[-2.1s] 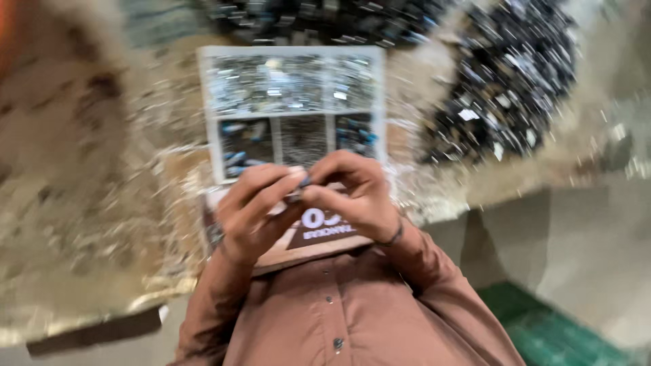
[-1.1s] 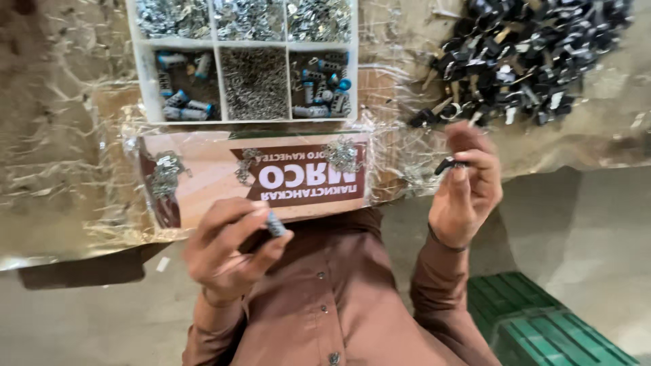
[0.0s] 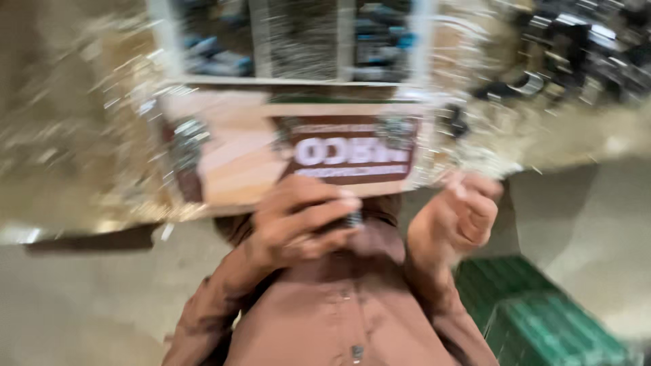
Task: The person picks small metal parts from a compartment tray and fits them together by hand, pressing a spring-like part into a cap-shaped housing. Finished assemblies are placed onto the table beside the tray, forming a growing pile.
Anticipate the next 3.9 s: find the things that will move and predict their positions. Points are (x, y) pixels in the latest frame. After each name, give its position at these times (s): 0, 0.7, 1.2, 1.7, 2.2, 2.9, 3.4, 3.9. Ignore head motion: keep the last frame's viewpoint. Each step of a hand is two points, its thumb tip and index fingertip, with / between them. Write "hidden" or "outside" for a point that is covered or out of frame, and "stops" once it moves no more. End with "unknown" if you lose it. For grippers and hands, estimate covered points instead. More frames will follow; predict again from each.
grey lock cylinder with blue cap: (352, 219) (230, 227) (292, 241) (297, 234) (297, 234) (203, 232) (232, 236) (302, 237)
left hand: (359, 229)/(353, 204) (247, 234)/(214, 217) (301, 255)/(283, 224) (305, 246)/(280, 219) (305, 238)/(285, 219) (223, 241)/(181, 223) (244, 249)/(210, 228) (306, 250)/(290, 227)
right hand: (444, 198)/(466, 188) (295, 199)/(281, 187) (314, 259)/(315, 251) (323, 229)/(320, 224) (325, 222)/(324, 215) (244, 183)/(243, 138) (294, 203)/(287, 184) (340, 226)/(342, 229)

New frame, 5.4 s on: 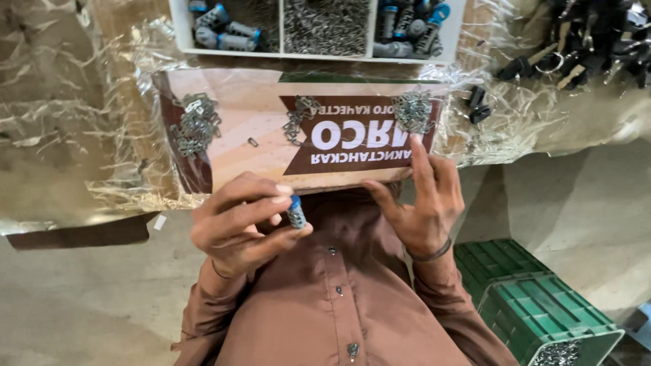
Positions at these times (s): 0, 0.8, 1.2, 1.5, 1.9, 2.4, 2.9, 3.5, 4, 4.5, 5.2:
grey lock cylinder with blue cap: (295, 212) (322, 215) (332, 218) (352, 216) (350, 221) (344, 210) (337, 224) (266, 233) (319, 217) (322, 217) (287, 217)
small flat metal wafer: (252, 142) (252, 142) (252, 142) (252, 142) (252, 142) (252, 142) (252, 142) (299, 191) (334, 217) (320, 216) hidden
left hand: (308, 230)/(284, 199) (330, 231)/(315, 199) (338, 233)/(326, 203) (350, 229)/(346, 202) (349, 227)/(345, 205) (338, 224)/(341, 205) (342, 235)/(335, 217) (282, 244)/(251, 223) (322, 226)/(311, 203) (328, 225)/(314, 204) (299, 231)/(273, 205)
right hand: (370, 179)/(418, 140) (362, 189)/(408, 149) (366, 187)/(393, 160) (386, 219)/(399, 218) (358, 208)/(367, 209) (362, 213)/(364, 205) (351, 233)/(355, 210) (315, 189)/(301, 180) (356, 205)/(359, 201) (341, 221)/(345, 202) (343, 191)/(334, 179)

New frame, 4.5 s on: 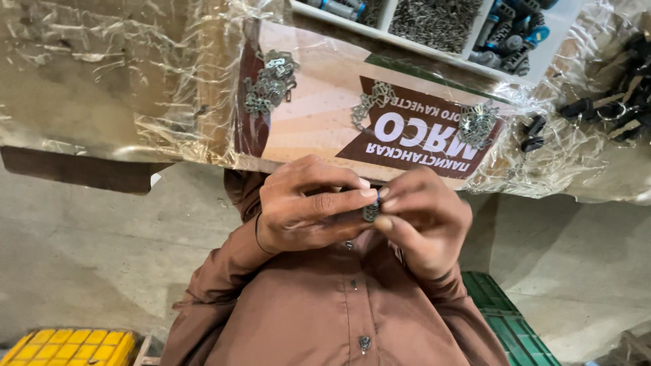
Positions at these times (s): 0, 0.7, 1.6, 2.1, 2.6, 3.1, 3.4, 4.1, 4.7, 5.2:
grey lock cylinder with blue cap: (371, 208) (334, 201) (376, 217) (385, 219) (270, 194) (304, 195) (308, 196) (378, 207) (381, 206) (394, 175)
left hand: (370, 218)/(371, 194) (341, 218)/(327, 186) (376, 226)/(374, 204) (380, 228)/(386, 207) (290, 211)/(256, 182) (313, 209)/(288, 182) (320, 214)/(301, 182) (380, 219)/(377, 190) (381, 220)/(378, 187) (383, 180)/(397, 167)
right hand: (382, 217)/(391, 199) (378, 190)/(377, 176) (390, 217)/(401, 216) (392, 222)/(402, 199) (282, 158)/(304, 100) (317, 151)/(302, 113) (377, 189)/(365, 178) (393, 212)/(397, 211) (399, 217)/(401, 191) (508, 158)/(534, 150)

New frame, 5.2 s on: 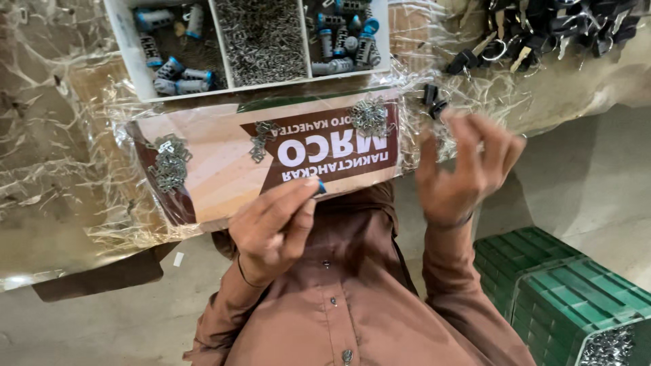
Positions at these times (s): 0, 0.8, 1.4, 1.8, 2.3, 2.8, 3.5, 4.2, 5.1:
grey lock cylinder with blue cap: (316, 189) (325, 202) (294, 210) (295, 208) (278, 211) (291, 214) (276, 200) (296, 204) (191, 216)
black-headed keys on a ring: (433, 102) (372, 194) (323, 197) (323, 201) (311, 201) (307, 211) (329, 148) stops
left hand: (311, 197)/(312, 183) (329, 204)/(324, 190) (304, 215)/(274, 195) (286, 210)/(280, 196) (282, 213)/(262, 200) (278, 223)/(276, 208) (288, 199)/(269, 186) (305, 213)/(279, 187) (204, 213)/(159, 204)
right hand: (424, 129)/(445, 111) (376, 202)/(379, 183) (326, 202)/(322, 181) (331, 200)/(321, 190) (315, 194)/(304, 186) (318, 209)/(311, 197) (335, 148)/(340, 132) (315, 204)/(316, 194) (237, 205)/(226, 151)

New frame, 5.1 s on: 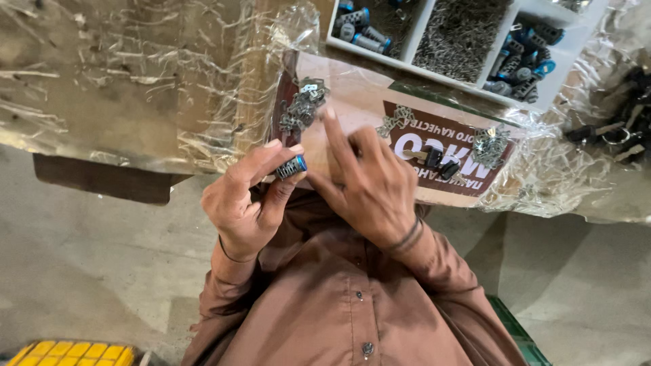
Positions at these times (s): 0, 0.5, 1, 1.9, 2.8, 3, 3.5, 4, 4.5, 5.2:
grey lock cylinder with blue cap: (291, 168) (360, 186) (377, 188) hidden (380, 188) (381, 195) (374, 194) hidden hidden hidden
black-headed keys on a ring: (438, 164) (438, 164) (438, 164) (438, 164) (444, 192) (426, 194) (398, 189) hidden hidden hidden
left hand: (300, 170)/(271, 143) (359, 189)/(359, 169) (361, 199)/(370, 181) (374, 194)/(385, 176) (381, 195)/(383, 175) (384, 203)/(385, 182) (377, 202)/(375, 184) (369, 205)/(362, 178) (362, 159)/(346, 131) (367, 160)/(353, 130)
right hand: (312, 173)/(334, 120) (380, 208)/(391, 202) (389, 194)/(404, 196) (393, 190)/(405, 188) (435, 190)/(446, 180) (426, 200)/(430, 189) (397, 194)/(398, 180) (633, 125)/outside (379, 195)/(394, 180) (541, 147)/(578, 142)

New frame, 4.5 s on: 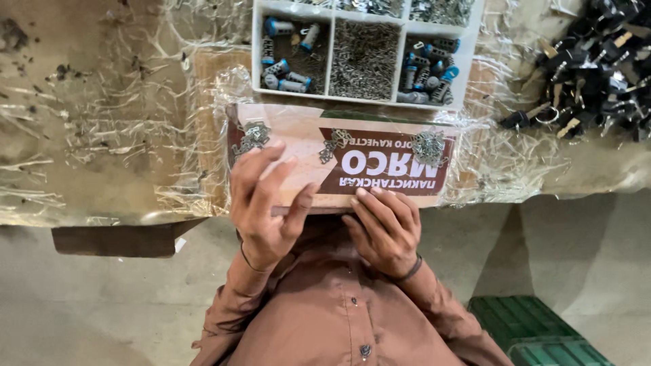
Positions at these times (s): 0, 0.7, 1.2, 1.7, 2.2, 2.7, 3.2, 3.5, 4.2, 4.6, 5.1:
black-headed keys on a ring: (520, 119) (516, 121) (506, 149) (496, 141) (498, 134) (500, 128) stops
grey lock cylinder with blue cap: hidden hidden hidden (425, 68) (422, 150) (335, 65) (355, 73) (355, 80) (347, 70) (352, 75) (351, 79)
left hand: (314, 182)/(290, 161) (318, 182)/(295, 158) (400, 106)/(414, 90) (414, 76)/(415, 66) (403, 167)/(418, 136) (335, 90)/(324, 46) (357, 96)/(350, 48) (354, 96)/(353, 50) (350, 93)/(346, 40) (358, 94)/(347, 44) (355, 101)/(347, 48)
right hand: (348, 212)/(356, 195) (487, 139)/(518, 127) (525, 148)/(523, 142) (475, 127)/(498, 122) (417, 149)/(424, 119) (370, 65)/(382, 39) (377, 79)/(376, 71) (372, 86)/(372, 71) (365, 68)/(377, 55) (373, 80)/(375, 78) (371, 84)/(373, 77)

